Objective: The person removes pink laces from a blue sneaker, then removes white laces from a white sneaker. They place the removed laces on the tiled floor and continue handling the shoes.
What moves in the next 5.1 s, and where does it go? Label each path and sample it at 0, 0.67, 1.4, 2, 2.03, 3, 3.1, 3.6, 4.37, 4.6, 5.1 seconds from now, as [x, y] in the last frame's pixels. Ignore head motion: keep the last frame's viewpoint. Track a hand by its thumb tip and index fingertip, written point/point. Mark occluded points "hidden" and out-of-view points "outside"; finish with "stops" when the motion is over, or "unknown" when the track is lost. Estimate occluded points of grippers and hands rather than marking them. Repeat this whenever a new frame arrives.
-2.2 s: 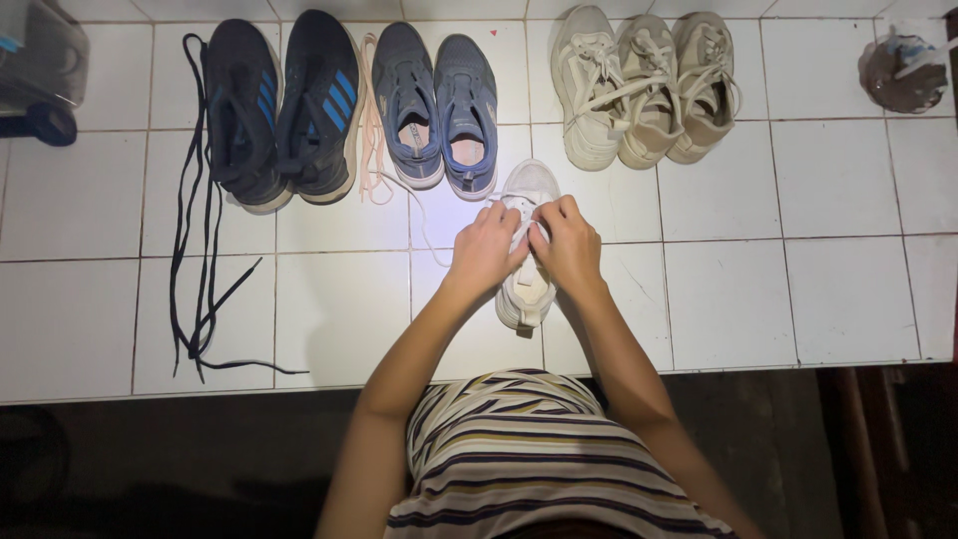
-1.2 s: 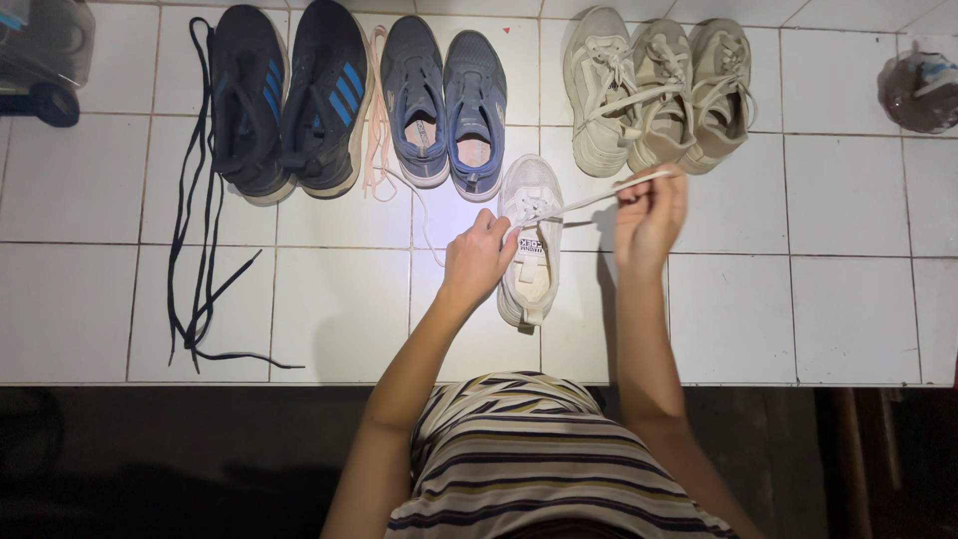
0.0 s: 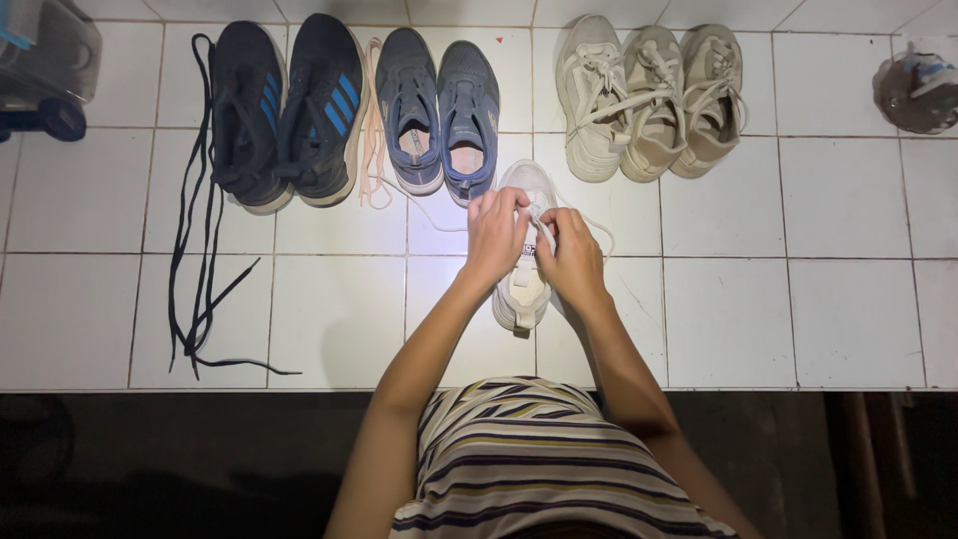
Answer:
white shoelace: [531, 214] [479, 206] [516, 221] [549, 209] [557, 208] [547, 228] [538, 224] [532, 210] [411, 164] [453, 199] [530, 207]
left hand: [528, 212]/[525, 200] [417, 162]/[437, 153] [495, 288]/[488, 238] [511, 238]/[503, 229] [510, 238]/[502, 230] [519, 231]/[519, 212] [518, 227]/[518, 204] [525, 205]/[519, 201] [355, 136]/[409, 146] [455, 196]/[436, 198] [527, 243]/[510, 212]
right hand: [542, 235]/[546, 220] [548, 237]/[551, 220] [533, 238]/[534, 217] [585, 188]/[574, 191] [594, 187]/[581, 188] [577, 243]/[566, 222] [545, 254]/[548, 229] [555, 234]/[559, 216] [560, 234]/[562, 211] [552, 232]/[554, 203] [541, 205]/[545, 202]

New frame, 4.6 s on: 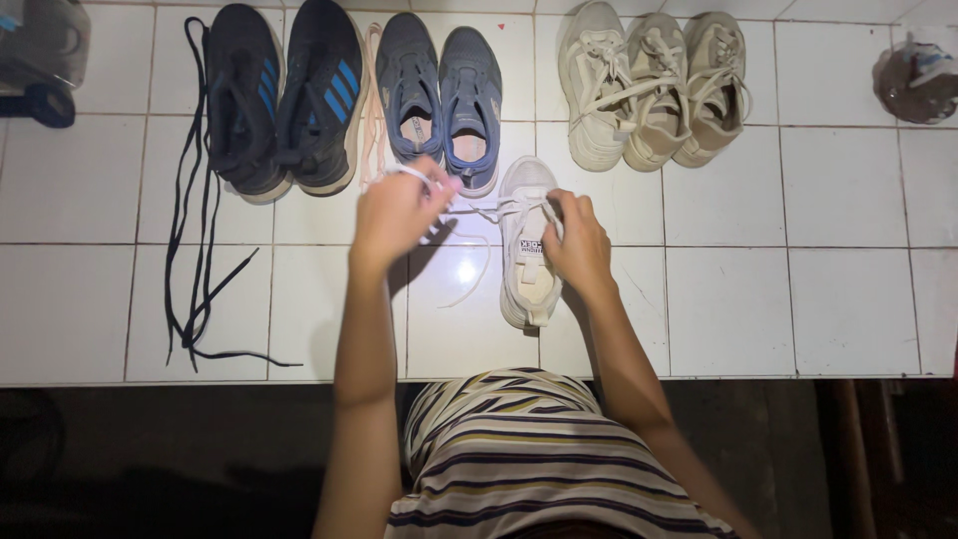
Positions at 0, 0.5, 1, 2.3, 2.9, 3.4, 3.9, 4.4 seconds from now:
white sneaker: [530, 243] [530, 245] [530, 243] [527, 249] [561, 242] [542, 248] [548, 245] [550, 245]
white shoelace: [449, 195] [528, 201] [589, 195] [518, 208] [480, 207] [501, 205] [477, 173] [448, 178]
left hand: [452, 192]/[433, 194] [525, 238]/[508, 207] [508, 233]/[509, 201] [512, 214]/[498, 202] [410, 214]/[413, 207] [531, 209]/[521, 198] [461, 166]/[457, 157] [533, 214]/[529, 186]
right hand: [550, 227]/[552, 197] [538, 199]/[542, 196] [689, 165]/[665, 164] [536, 235]/[530, 209] [596, 219]/[580, 198] [561, 226]/[553, 200] [576, 223]/[571, 198] [570, 226]/[565, 201]

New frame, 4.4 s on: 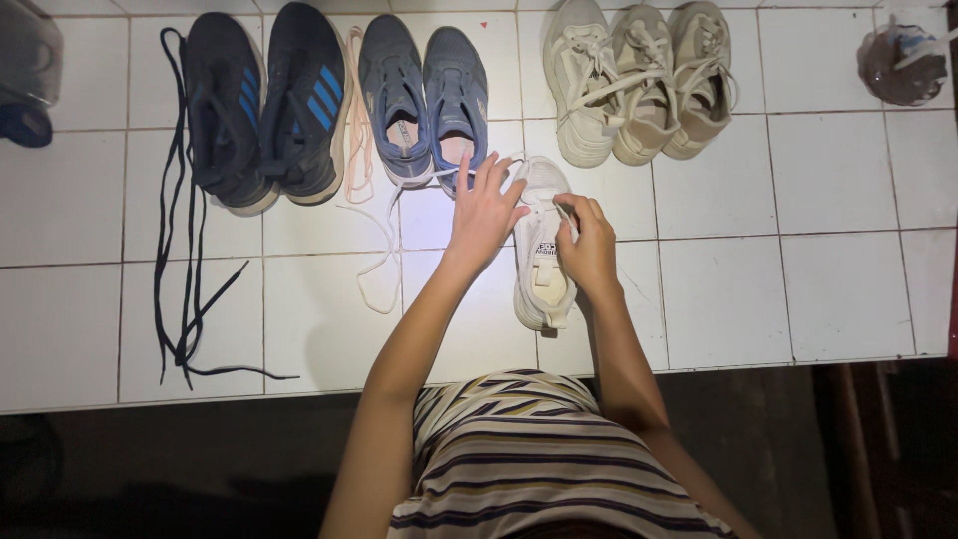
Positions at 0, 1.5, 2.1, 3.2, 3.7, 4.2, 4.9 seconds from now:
white shoelace: [442, 177] [533, 166] [570, 145] [588, 107] [597, 121] [536, 160] [527, 193]
left hand: [528, 212]/[523, 183] [485, 169]/[486, 172] [519, 164]/[516, 172] [526, 176]/[535, 202] [511, 184]/[515, 192] [402, 157]/[412, 182] [481, 188]/[478, 217]
right hand: [565, 223]/[560, 198] [617, 179]/[623, 165] [587, 173]/[589, 140] [664, 58]/[659, 53] [679, 61]/[686, 48] [676, 159]/[669, 149] [503, 195]/[498, 186]

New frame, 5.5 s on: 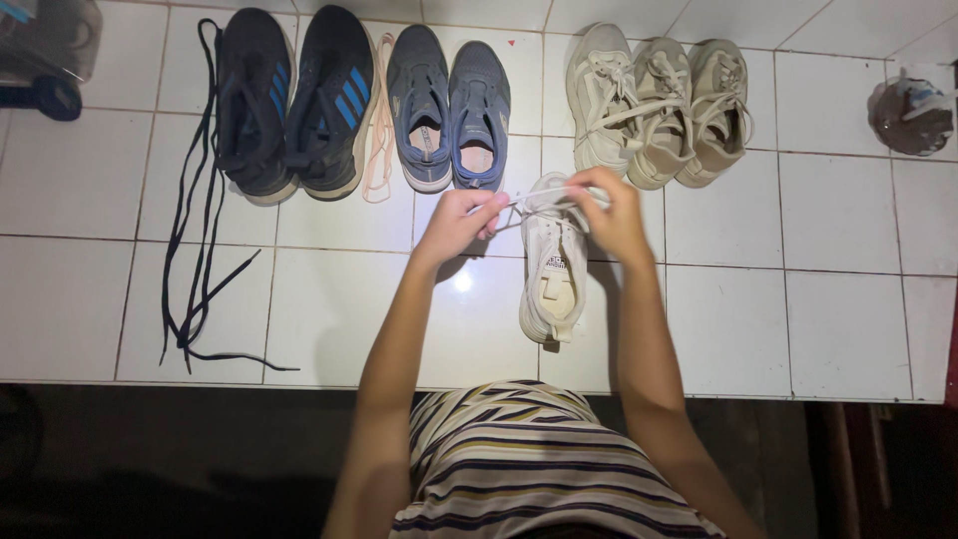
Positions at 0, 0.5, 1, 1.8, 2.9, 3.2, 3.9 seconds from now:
white shoelace: [539, 198] [536, 212] [533, 201] [488, 178] [525, 171] [521, 159] [519, 131]
left hand: [505, 198]/[497, 225] [522, 213]/[517, 225] [522, 207]/[516, 197] [410, 163]/[416, 157] [505, 109]/[519, 136] [524, 83]/[531, 99] [527, 102]/[526, 108]
right hand: [569, 188]/[569, 185] [529, 218]/[517, 210] [538, 205]/[528, 205] [580, 199]/[574, 216] [536, 199]/[533, 201] [515, 183]/[508, 201] [521, 196]/[525, 195]

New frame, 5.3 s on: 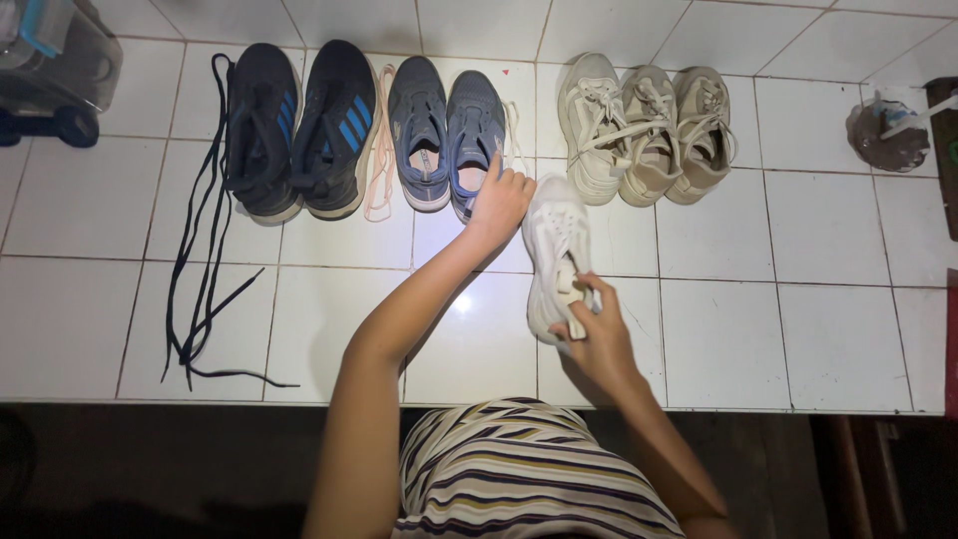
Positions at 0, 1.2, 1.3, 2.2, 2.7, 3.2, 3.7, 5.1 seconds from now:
white sneaker: [558, 259] [543, 143] [542, 144] [654, 153] [589, 144] stops
white shoelace: [516, 147] hidden hidden [506, 164] stops
white sneaker: [591, 127] [591, 127] [591, 127] [553, 188] [535, 269] [546, 263] [548, 260] [539, 285]
left hand: [521, 195]/[523, 188] [518, 206]/[510, 179] [519, 197]/[512, 176] [559, 268]/[566, 237] [526, 350]/[532, 329] [547, 344]/[544, 318] [551, 257]/[551, 242] [539, 281]/[533, 274]
right hand: [553, 328]/[566, 306] [552, 210]/[572, 199] [550, 211]/[568, 194] [640, 239]/[662, 230] [586, 206]/[604, 189] [594, 210]/[607, 186] [564, 261]/[565, 251] [551, 283]/[553, 272]

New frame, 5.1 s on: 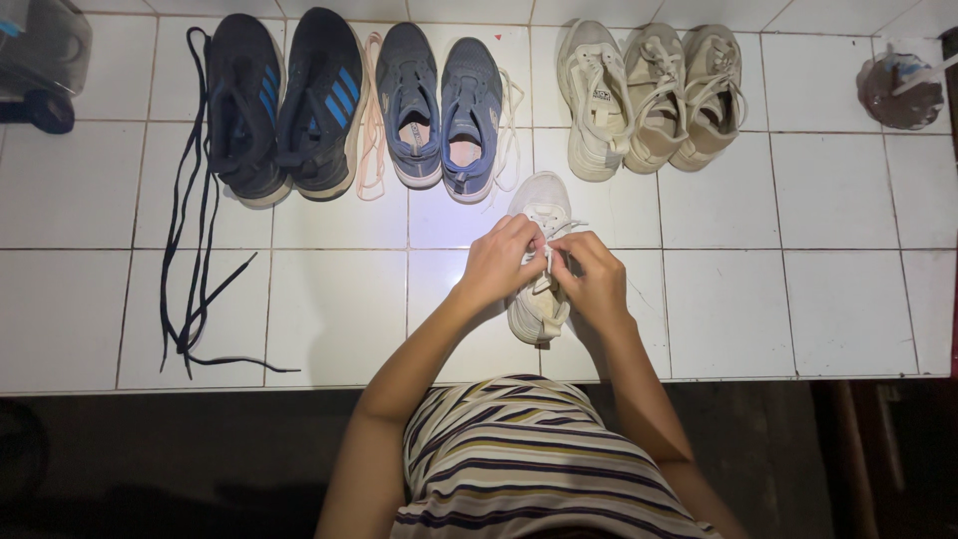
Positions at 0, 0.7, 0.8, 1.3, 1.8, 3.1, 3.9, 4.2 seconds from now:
white sneaker: [540, 258] [540, 271] [539, 272] [539, 279] [538, 279] [538, 269] stops
blue sneaker with pink insole: [470, 120] [474, 124] [472, 123] [447, 110] stops
blue sneaker with pink insole: [410, 106] [412, 111] [411, 111] [388, 103] [386, 109] [390, 98] stops
left hand: [541, 253]/[534, 246] [486, 201]/[473, 157] [486, 203]/[471, 167] [457, 178]/[441, 160] [409, 172]/[365, 153] [548, 263]/[541, 256] [532, 242]/[529, 235] [543, 270]/[538, 253]
right hand: [554, 255]/[555, 244] [558, 256]/[558, 249] [557, 255]/[558, 250] [555, 257]/[555, 253] [551, 258]/[552, 255] [556, 259]/[558, 251] [560, 276]/[570, 247] [559, 263]/[558, 253]

